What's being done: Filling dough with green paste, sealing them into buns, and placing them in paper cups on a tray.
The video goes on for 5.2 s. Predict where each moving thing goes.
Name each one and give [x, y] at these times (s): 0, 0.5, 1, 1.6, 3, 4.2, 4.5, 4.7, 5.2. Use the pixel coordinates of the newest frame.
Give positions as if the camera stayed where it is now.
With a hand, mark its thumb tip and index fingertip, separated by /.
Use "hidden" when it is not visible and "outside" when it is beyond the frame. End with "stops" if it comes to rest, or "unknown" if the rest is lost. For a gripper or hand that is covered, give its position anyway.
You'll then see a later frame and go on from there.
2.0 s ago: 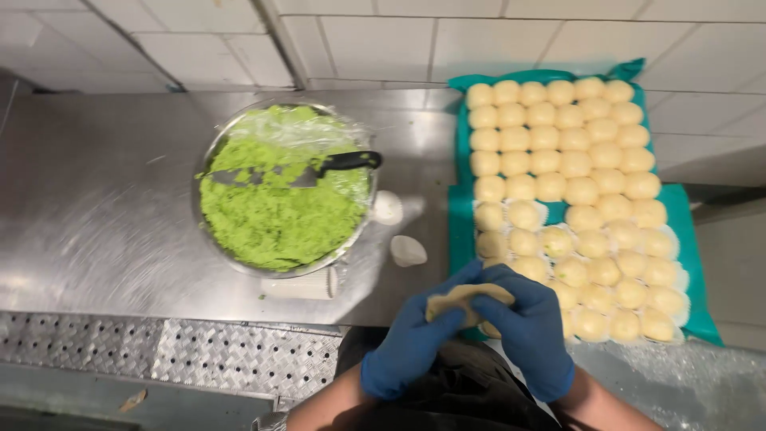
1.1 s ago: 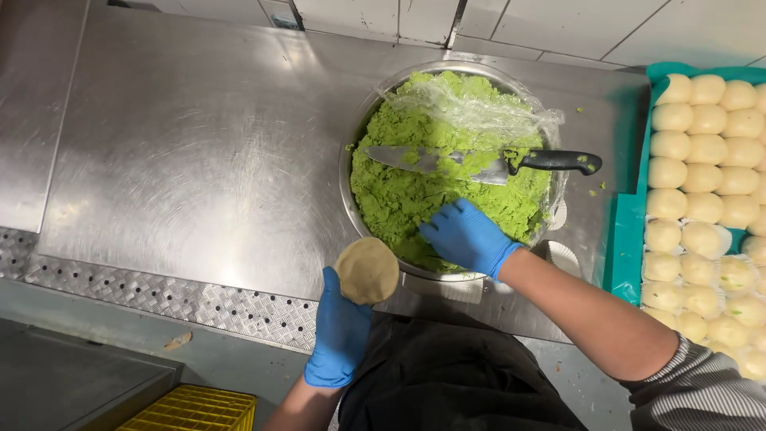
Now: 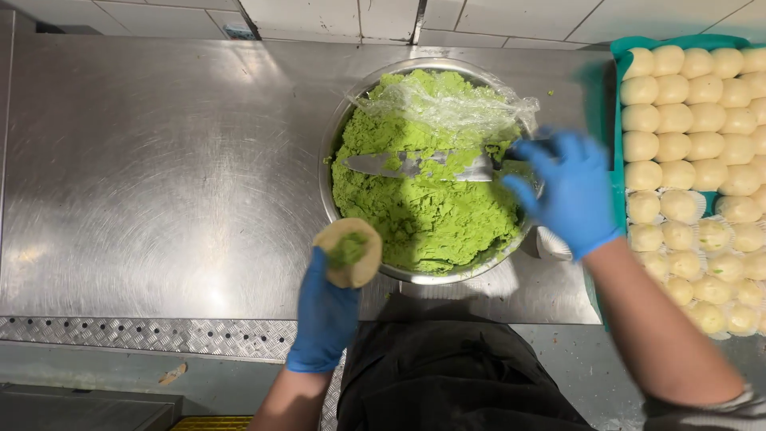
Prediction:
dough piece (bun): [348, 251] [324, 264] [348, 270] [345, 259] [341, 270] [385, 247] [397, 244] [409, 257] [364, 254]
black-handled knife: [461, 165] [539, 161] [516, 163] [490, 154] [453, 156] stops
left hand: [315, 251]/[338, 232] [282, 264]/[314, 243] [306, 266]/[335, 250] [303, 257]/[332, 240] [295, 270]/[329, 250] [363, 240]/[393, 220] [385, 241]/[399, 223] [394, 253]/[417, 227] [351, 253]/[361, 232]
right hand: [503, 189]/[511, 149] [599, 182]/[610, 151] [569, 173]/[581, 138] [547, 185]/[552, 165] [385, 230]/[388, 209] [410, 265]/[402, 243] [429, 262]/[423, 216] [449, 278]/[436, 244] [511, 287]/[483, 254]

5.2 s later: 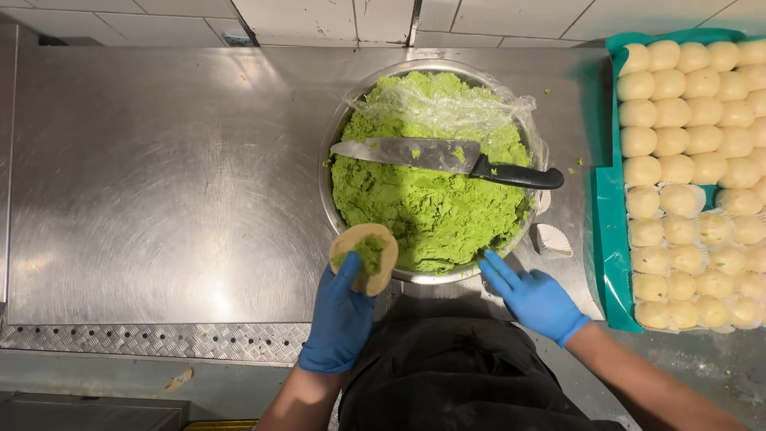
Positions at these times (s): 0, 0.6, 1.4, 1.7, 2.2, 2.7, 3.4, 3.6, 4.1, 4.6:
dough piece (bun): [364, 257] [376, 260] [556, 305] [630, 302] [705, 324] [739, 318] [743, 308] [736, 306] [765, 332] [759, 352]
left hand: [351, 257]/[361, 236] [361, 256]/[372, 238] [560, 308]/[569, 277] [648, 316]/[644, 279] [736, 315]/[735, 299] outside outside outside/[759, 273] outside outside
right hand: [511, 287]/[483, 255] [525, 289]/[521, 279] [601, 325]/[597, 309] [676, 317]/[679, 305] [724, 319]/[709, 305] [752, 320]/[755, 307] [759, 313]/[755, 314] [752, 315]/[759, 310] outside outside

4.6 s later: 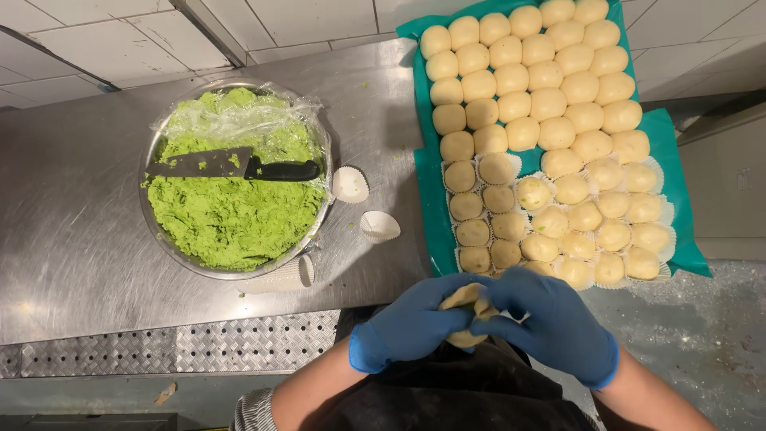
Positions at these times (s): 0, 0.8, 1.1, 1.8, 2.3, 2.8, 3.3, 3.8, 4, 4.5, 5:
dough piece (bun): [467, 315] [461, 315] [460, 325] [476, 306] [466, 331] [465, 339] [470, 315] [472, 330] [476, 313] [474, 304] [450, 296]
left hand: [467, 321]/[492, 297] [459, 314]/[489, 284] [466, 308]/[489, 280] [468, 292]/[493, 268] [459, 293]/[501, 292] [454, 254]/[514, 280] [426, 249]/[506, 245] [442, 258]/[527, 275] [424, 263]/[494, 246] [444, 285]/[476, 251] [464, 285]/[473, 282]
right hand: [482, 330]/[486, 303] [481, 335]/[486, 314] [480, 325]/[476, 298] [490, 320]/[497, 299] [476, 363]/[488, 336] [469, 360]/[483, 345] [473, 327]/[486, 316] [469, 360]/[486, 330] [479, 313]/[493, 307] [473, 306]/[500, 302] [574, 298]/[567, 292]

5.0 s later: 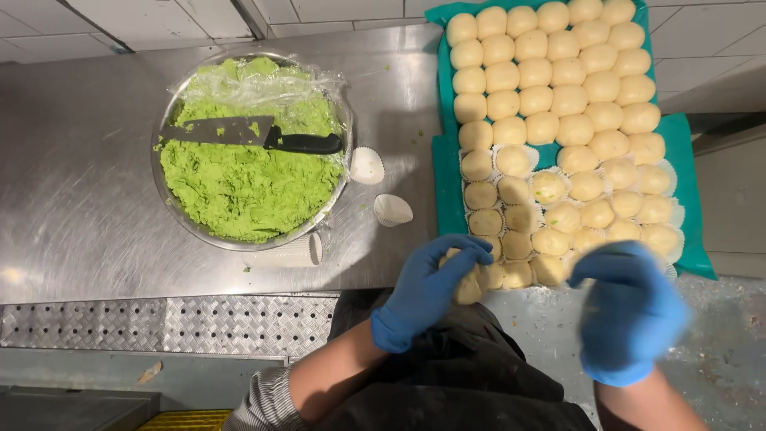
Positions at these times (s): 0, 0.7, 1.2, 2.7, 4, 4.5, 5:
dough piece (bun): [463, 275] [475, 304] [474, 301] [453, 274] [456, 268] [488, 303] [460, 310]
left hand: [479, 264]/[486, 264] [451, 240]/[525, 251] [453, 244]/[526, 262] [432, 239]/[454, 258] [437, 232]/[486, 219] [404, 239]/[502, 200] [412, 230]/[514, 202]
right hand: [590, 279]/[584, 273] [479, 339]/[488, 303] [474, 325]/[486, 296] [561, 283]/[541, 262] [509, 303]/[512, 268] [451, 327]/[468, 283] [443, 353]/[454, 325]

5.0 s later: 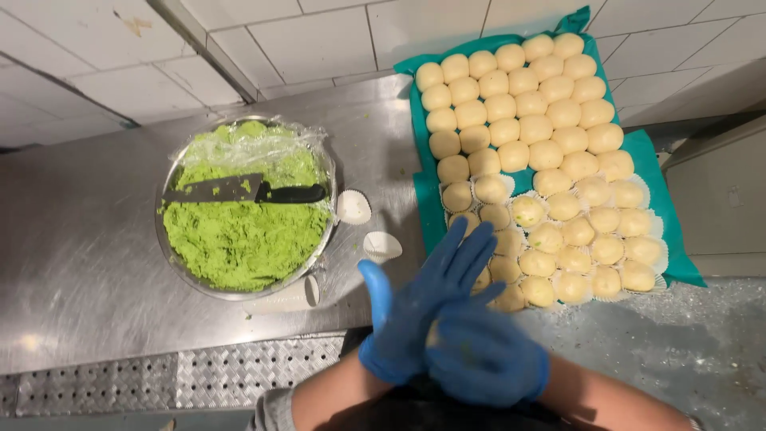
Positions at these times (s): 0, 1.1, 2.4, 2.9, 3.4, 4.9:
dough piece (bun): [440, 336] hidden [433, 267] [431, 268] [432, 273] [510, 186]
white paper cup: [382, 247] [395, 250] [423, 228] [387, 255] [399, 254] [506, 180]
white paper cup: hidden [393, 254] [383, 250] [336, 258] stops
left hand: [378, 265]/[476, 228] [388, 246]/[383, 250] [404, 260]/[379, 237] [373, 249]/[379, 233] [387, 255]/[387, 234] [396, 271]/[402, 254]
right hand: [429, 382]/[433, 352] [413, 266]/[414, 242] [441, 225]/[448, 224] [426, 252]/[428, 242] [438, 266]/[428, 252] [500, 191]/[501, 181]

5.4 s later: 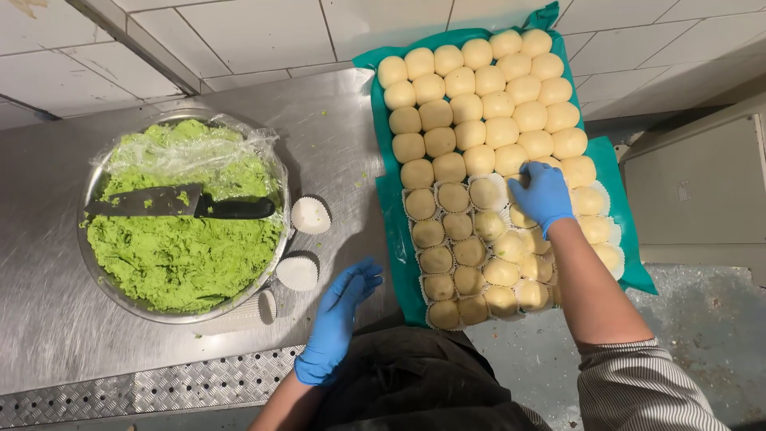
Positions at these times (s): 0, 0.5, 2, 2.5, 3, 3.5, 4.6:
pale dough ball: [523, 183] [523, 187] [416, 292] [398, 301] [409, 304] [432, 285] [438, 309]
filled bun in paper cup: [522, 215] [522, 215] [522, 215] [533, 201] [530, 214] stops
left hand: [358, 282]/[369, 264] [354, 284]/[367, 267] [408, 285]/[419, 271] [374, 284]/[401, 284] [402, 324]/[403, 249] [434, 299]/[423, 248] [419, 297]/[422, 282]
right hand: [510, 181]/[523, 176] [508, 192]/[521, 179] [462, 241]/[469, 217] [539, 191]/[542, 179] [488, 241]/[482, 218] [444, 298]/[450, 265] [443, 310]/[442, 272]

